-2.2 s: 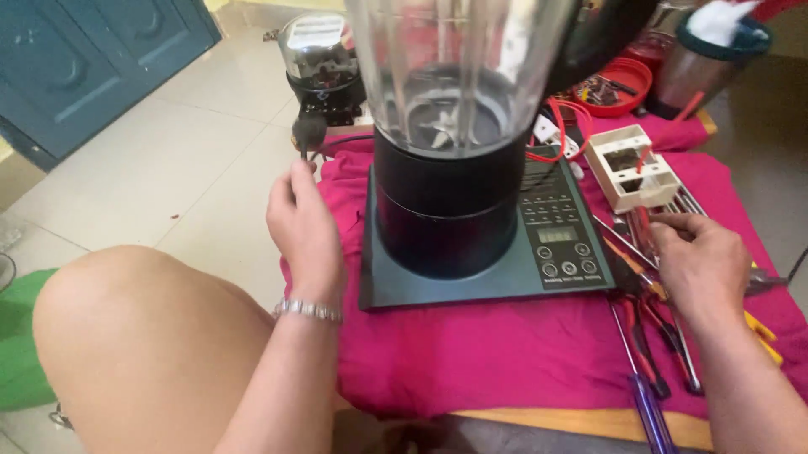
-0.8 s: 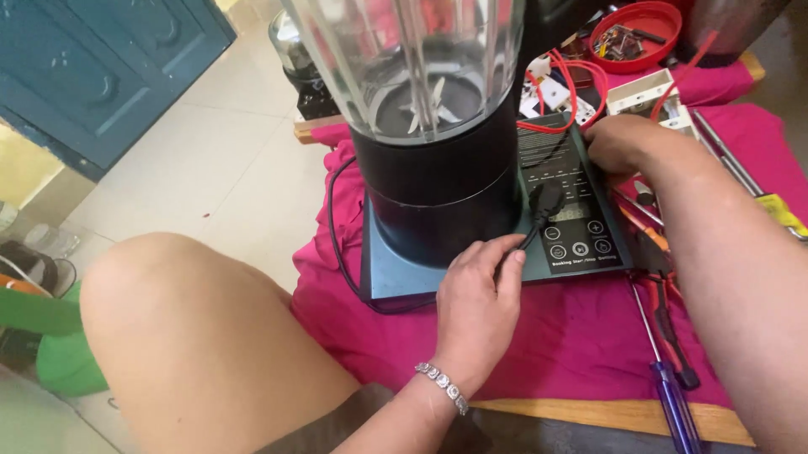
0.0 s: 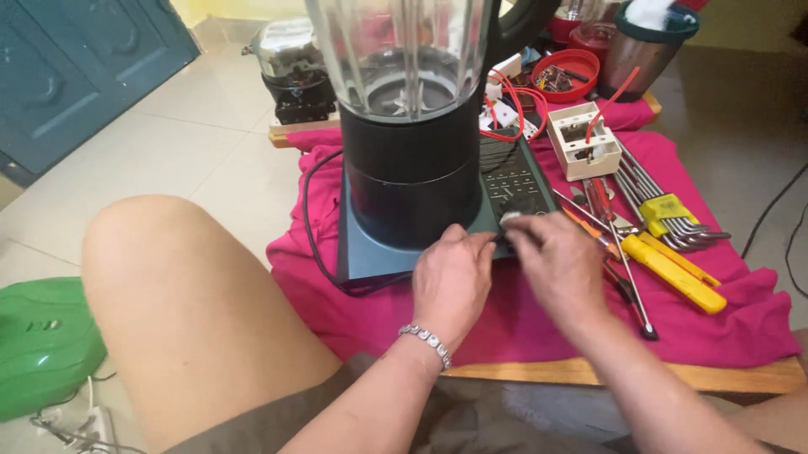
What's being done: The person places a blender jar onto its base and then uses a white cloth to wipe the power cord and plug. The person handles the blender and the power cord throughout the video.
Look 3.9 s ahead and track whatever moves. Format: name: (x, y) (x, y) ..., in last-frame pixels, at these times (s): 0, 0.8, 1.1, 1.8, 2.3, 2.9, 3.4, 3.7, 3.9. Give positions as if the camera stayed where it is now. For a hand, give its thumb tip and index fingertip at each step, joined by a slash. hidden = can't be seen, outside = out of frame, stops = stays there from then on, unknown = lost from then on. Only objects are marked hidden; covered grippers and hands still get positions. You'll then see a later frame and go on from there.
small white wiping wad: (510, 219) (534, 214) (518, 214) (530, 207) (517, 195) (505, 197) (534, 195) (533, 202) (535, 210)
left hand: (490, 247)/(494, 239) (489, 247)/(493, 240) (490, 246)/(494, 228) (486, 248)/(501, 221) stops
right hand: (512, 238)/(507, 226) (528, 229)/(531, 224) (525, 222)/(523, 216) (530, 215)/(533, 206) (516, 204)/(522, 195) (509, 202)/(509, 193) (543, 197)/(545, 190) (536, 209)/(534, 200) (537, 222)/(535, 215)

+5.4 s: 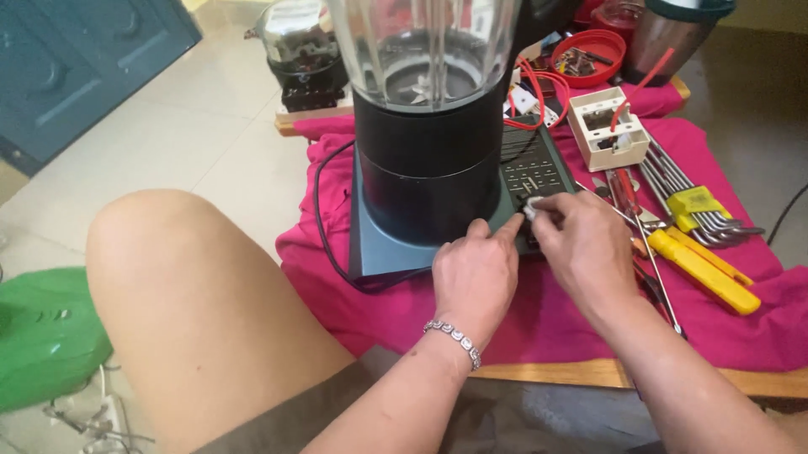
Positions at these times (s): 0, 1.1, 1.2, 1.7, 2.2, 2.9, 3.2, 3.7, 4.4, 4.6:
black power plug with cord: (525, 206) (528, 207) (526, 203) (535, 205) (531, 202) (511, 199) (506, 204) (494, 203) (498, 207) (505, 209)
small white wiping wad: (532, 207) (530, 212) (529, 212) (554, 188) (542, 180) (527, 194) (521, 197) (504, 237) (507, 216) (532, 172)
left hand: (505, 243)/(519, 218) (507, 245)/(519, 220) (504, 243)/(518, 218) (506, 245)/(520, 217) (529, 255)/(499, 197) (526, 227)/(499, 181) (522, 226)/(499, 189) (493, 207)/(497, 188) (490, 210)/(512, 207) (485, 210)/(511, 210)
right hand: (538, 219)/(534, 211) (535, 229)/(536, 222) (539, 228)/(539, 220) (561, 192)/(563, 188) (546, 181)/(549, 175) (542, 196)/(538, 185) (529, 204)/(526, 197) (508, 244)/(507, 239) (514, 218)/(515, 212) (546, 169)/(543, 162)

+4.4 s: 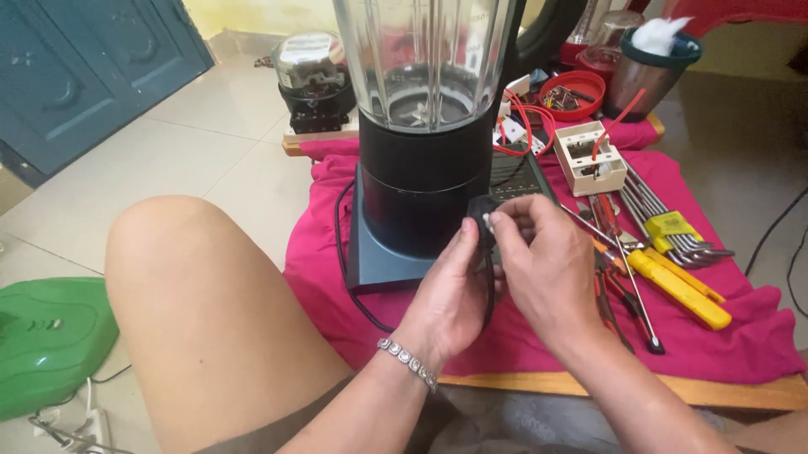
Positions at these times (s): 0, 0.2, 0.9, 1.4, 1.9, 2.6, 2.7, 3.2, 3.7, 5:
black power plug with cord: (481, 212) (487, 214) (519, 223) (506, 225) (493, 233) (506, 238) (502, 244) (489, 232) (479, 232) (521, 211)
small white wiping wad: (489, 221) (512, 181) (519, 200) (536, 203) (495, 220) (526, 218) (546, 221) (505, 228) (488, 240) (538, 211)
left hand: (473, 213)/(494, 213) (469, 214)/(493, 216) (500, 230)/(508, 210) (499, 239)/(494, 207) (499, 251)/(484, 213) (508, 261)/(491, 222) (508, 270)/(491, 223) (491, 245)/(477, 221) (476, 221)/(480, 223) (509, 191)/(528, 203)
right hand: (495, 223)/(497, 218) (523, 178)/(521, 172) (529, 202)/(529, 197) (548, 201)/(546, 193) (507, 227)/(506, 214) (536, 219)/(536, 212) (553, 222)/(555, 215) (507, 238)/(511, 226) (493, 252)/(491, 240) (549, 216)/(548, 209)

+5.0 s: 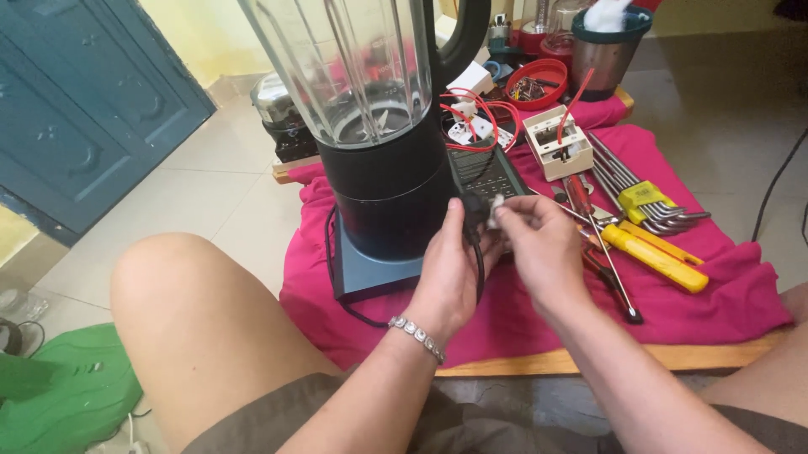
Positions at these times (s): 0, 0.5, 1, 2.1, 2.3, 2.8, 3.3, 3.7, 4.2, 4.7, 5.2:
black power plug with cord: (475, 211) (440, 227) (446, 228) (442, 238) (453, 241) (430, 231) (430, 235) (442, 234) (437, 230) (444, 239) (427, 234)
small white wiping wad: (496, 208) (445, 224) (463, 206) (471, 222) (445, 222) (449, 234) (439, 236) (445, 218) (463, 202) (453, 230) (459, 229)
left hand: (457, 194)/(483, 202) (416, 210)/(458, 223) (416, 208)/(451, 226) (420, 221)/(436, 244) (431, 221)/(446, 246) (399, 223)/(425, 244) (401, 225)/(436, 245) (422, 216)/(449, 243) (404, 221)/(442, 238) (416, 218)/(450, 246) (405, 223)/(442, 245)
right hand: (505, 211)/(507, 205) (454, 233)/(447, 226) (471, 210)/(469, 198) (484, 227)/(471, 216) (457, 226)/(445, 214) (452, 232)/(455, 226) (447, 245)/(442, 235) (453, 228)/(453, 219) (472, 206)/(474, 207) (471, 234)/(455, 225) (470, 234)/(470, 223)

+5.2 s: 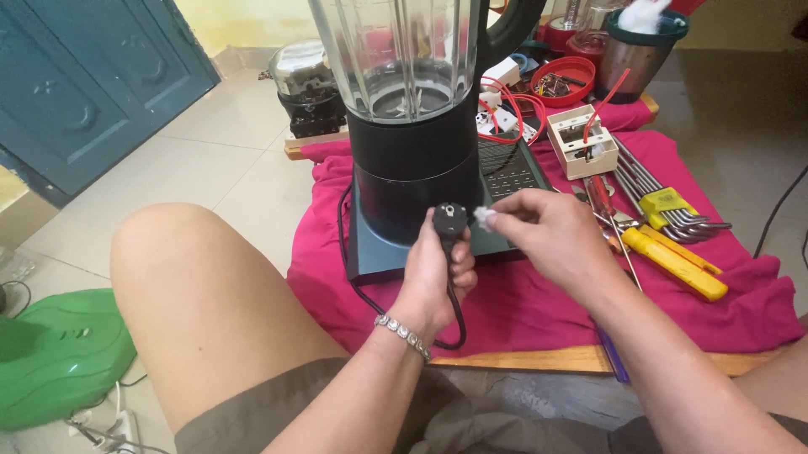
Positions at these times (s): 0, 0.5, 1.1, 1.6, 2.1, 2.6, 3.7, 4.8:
black power plug with cord: (449, 221) (441, 216) (432, 215) (434, 220) (435, 219) (438, 220) (445, 225) (436, 212)
small white wiping wad: (484, 218) (459, 231) (451, 224) (448, 219) (449, 221) (451, 220) (460, 217) (464, 216)
left hand: (427, 208)/(465, 234) (416, 204)/(472, 211) (447, 212)/(467, 193) (452, 222)/(451, 234) (455, 210)/(460, 218) (457, 220)/(462, 228) (462, 224)/(456, 249) (444, 208)/(472, 195)
right hand: (496, 225)/(495, 213) (465, 235)/(455, 236) (460, 232)/(450, 221) (457, 227)/(451, 218) (455, 229)/(449, 222) (457, 223)/(454, 217) (472, 224)/(461, 214) (475, 226)/(470, 217)

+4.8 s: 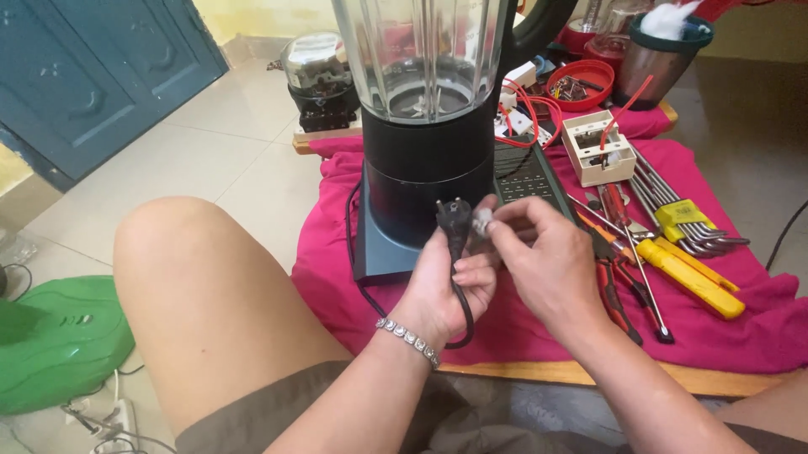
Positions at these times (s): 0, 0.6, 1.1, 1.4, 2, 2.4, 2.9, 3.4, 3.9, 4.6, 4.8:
black power plug with cord: (453, 216) (457, 217) (453, 211) (459, 214) (510, 187) (520, 188) (524, 215) (537, 215) (521, 197) (504, 208) (507, 208)
small white wiping wad: (482, 222) (468, 236) (451, 236) (476, 229) (526, 206) (532, 213) (506, 212) (508, 214) (503, 215) (537, 195) (522, 196)
left hand: (462, 213)/(491, 200) (432, 198)/(468, 200) (418, 200)/(469, 193) (424, 198)/(471, 199) (498, 206)/(481, 175) (509, 234)/(508, 215) (510, 233)/(508, 228) (511, 239)/(502, 221) (505, 235)/(508, 219) (517, 235)/(505, 222) (519, 238)/(516, 221)
right hand: (494, 233)/(488, 223) (477, 243)/(474, 232) (461, 242)/(454, 236) (485, 235)/(480, 223) (524, 213)/(536, 190) (527, 216)/(534, 197) (514, 218)/(514, 200) (514, 214)/(514, 204) (511, 222)/(507, 212) (543, 189)/(553, 182) (530, 198)/(533, 189)

